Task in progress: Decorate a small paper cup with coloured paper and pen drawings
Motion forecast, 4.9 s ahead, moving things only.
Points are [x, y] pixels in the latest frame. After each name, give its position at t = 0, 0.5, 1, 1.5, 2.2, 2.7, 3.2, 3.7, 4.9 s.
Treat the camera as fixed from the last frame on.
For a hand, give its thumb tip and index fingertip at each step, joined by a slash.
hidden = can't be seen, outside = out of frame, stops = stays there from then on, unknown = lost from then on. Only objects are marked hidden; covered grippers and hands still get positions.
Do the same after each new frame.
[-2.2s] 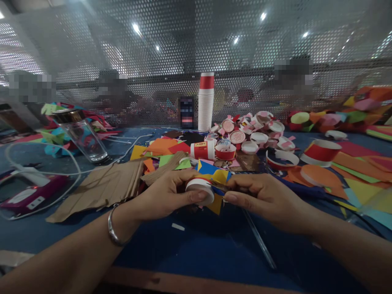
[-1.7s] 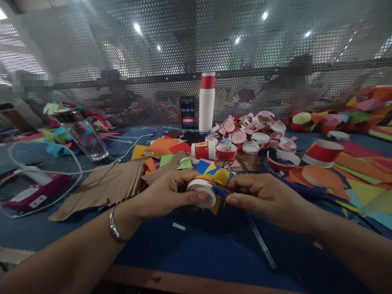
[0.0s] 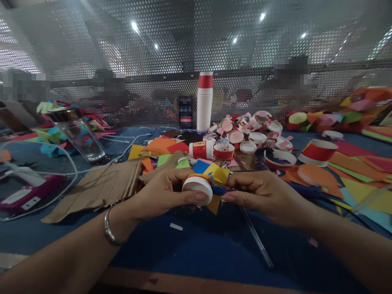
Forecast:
small cut-down paper cup: [198, 190] [202, 196] [202, 191] [203, 193] [202, 195] [202, 194] [202, 194] [202, 195] [188, 165]
left hand: [209, 198]/[205, 196] [215, 207]/[215, 198] [213, 197]/[210, 194] [214, 200]/[212, 198] [213, 203]/[214, 198] [214, 202]/[211, 199] [215, 202]/[213, 200] [216, 202]/[214, 200] [191, 169]/[186, 152]
right hand: [219, 194]/[238, 203] [219, 196]/[238, 207] [220, 190]/[235, 203] [219, 191]/[234, 204] [219, 191]/[231, 205] [218, 190]/[231, 203] [219, 190]/[236, 203] [218, 190]/[237, 204] [219, 195]/[227, 200]

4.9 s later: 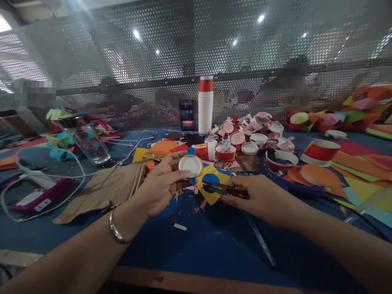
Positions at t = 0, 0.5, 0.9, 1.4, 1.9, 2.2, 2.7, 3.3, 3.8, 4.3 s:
small cut-down paper cup: [190, 167] [190, 161] [201, 166] [216, 173] [194, 156] [171, 142] [173, 145] [211, 163] [210, 162] [207, 161]
small dark scissors: [228, 190] [229, 194] [232, 198] [236, 202] [240, 206] stops
left hand: [194, 170]/[188, 154] [195, 166]/[183, 145] unknown
right hand: [221, 195]/[230, 200] [225, 199]/[233, 199] [228, 177]/[228, 168] [237, 170]/[234, 174] [236, 167]/[244, 179] [236, 177]/[247, 186] [236, 171]/[241, 176] [220, 172]/[214, 163] [224, 168]/[227, 177] [225, 168]/[233, 186]

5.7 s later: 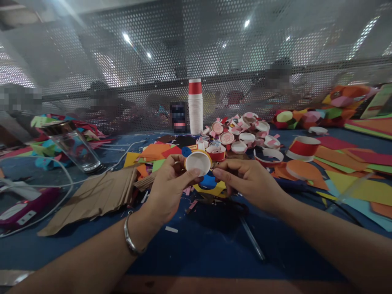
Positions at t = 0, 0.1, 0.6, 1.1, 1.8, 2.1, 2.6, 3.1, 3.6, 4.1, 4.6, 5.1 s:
small cut-down paper cup: [198, 164] [198, 165] [200, 167] [185, 160] [185, 162] [194, 168] [199, 169] [196, 167] [201, 170] [202, 171] [200, 169] [203, 173]
small dark scissors: [231, 207] [231, 207] [231, 207] [231, 207] [220, 179] [221, 171] [220, 171] [217, 165] [218, 166] stops
left hand: [204, 168]/[188, 162] [204, 169]/[189, 162] [205, 169]/[191, 162] [186, 159]/[181, 157] [187, 161]/[183, 157] [196, 164]/[192, 160] [201, 165]/[196, 163] [203, 161]/[197, 162] [206, 166]/[202, 161] [207, 169]/[200, 169] [206, 169]/[198, 168] [207, 173]/[202, 173]
right hand: [209, 173]/[211, 181] [208, 176]/[212, 182] [210, 178]/[212, 186] [218, 186]/[219, 188] [220, 181]/[217, 186] [218, 169]/[220, 178] [213, 159]/[214, 181] [214, 159]/[213, 170] [215, 162]/[216, 173] [217, 162]/[218, 174] [218, 163]/[218, 173] [218, 167]/[220, 176]

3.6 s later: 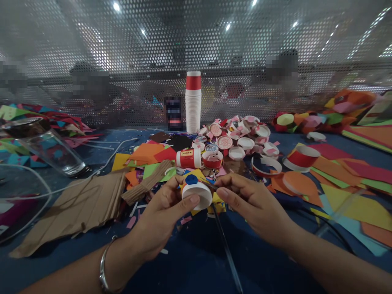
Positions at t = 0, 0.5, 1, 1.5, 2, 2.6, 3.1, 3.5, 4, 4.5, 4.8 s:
small cut-down paper cup: [197, 194] [198, 195] [196, 192] [199, 196] [195, 194] [197, 198] [199, 202] [197, 205] stops
small dark scissors: [216, 188] [218, 190] [219, 188] [220, 191] [219, 192] [220, 195] [220, 195] [219, 193] [219, 195] [219, 197] [218, 198]
left hand: [203, 192]/[198, 181] [204, 195]/[196, 190] [203, 194]/[194, 191] [204, 198]/[198, 195] [199, 195]/[201, 191] [200, 201]/[202, 194] [204, 207]/[204, 200] [208, 212]/[204, 208] [205, 211]/[205, 207] [207, 211]/[208, 207] [206, 211]/[207, 209]
right hand: [214, 187]/[213, 195] [216, 188]/[216, 197] [217, 190]/[215, 195] [217, 194]/[218, 201] [218, 197]/[217, 198] [219, 200]/[218, 202] [219, 199]/[219, 204] [219, 198]/[218, 199] [219, 200]/[217, 202] [219, 202]/[216, 204] [219, 202]/[218, 207]

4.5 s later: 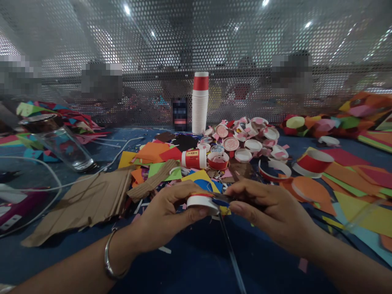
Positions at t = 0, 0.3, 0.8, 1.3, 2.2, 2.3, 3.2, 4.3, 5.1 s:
left hand: [213, 211]/[214, 208] [212, 212]/[213, 209] [209, 209]/[209, 206] [210, 209]/[210, 203] [212, 216]/[213, 211] [213, 216]/[213, 211] [214, 216]/[213, 207] [218, 222]/[215, 215] [217, 223]/[213, 217]

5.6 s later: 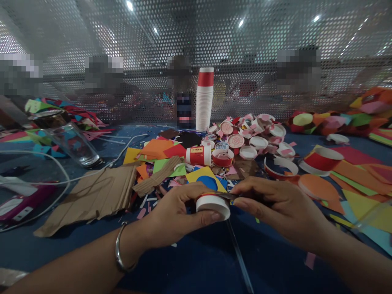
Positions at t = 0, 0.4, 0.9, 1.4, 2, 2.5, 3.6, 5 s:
left hand: [226, 219]/[221, 214] [225, 218]/[219, 213] [225, 219]/[220, 214] [229, 215]/[220, 215] [227, 217]/[219, 216] [227, 217]/[219, 215] [227, 218]/[219, 214] [226, 210]/[224, 212]

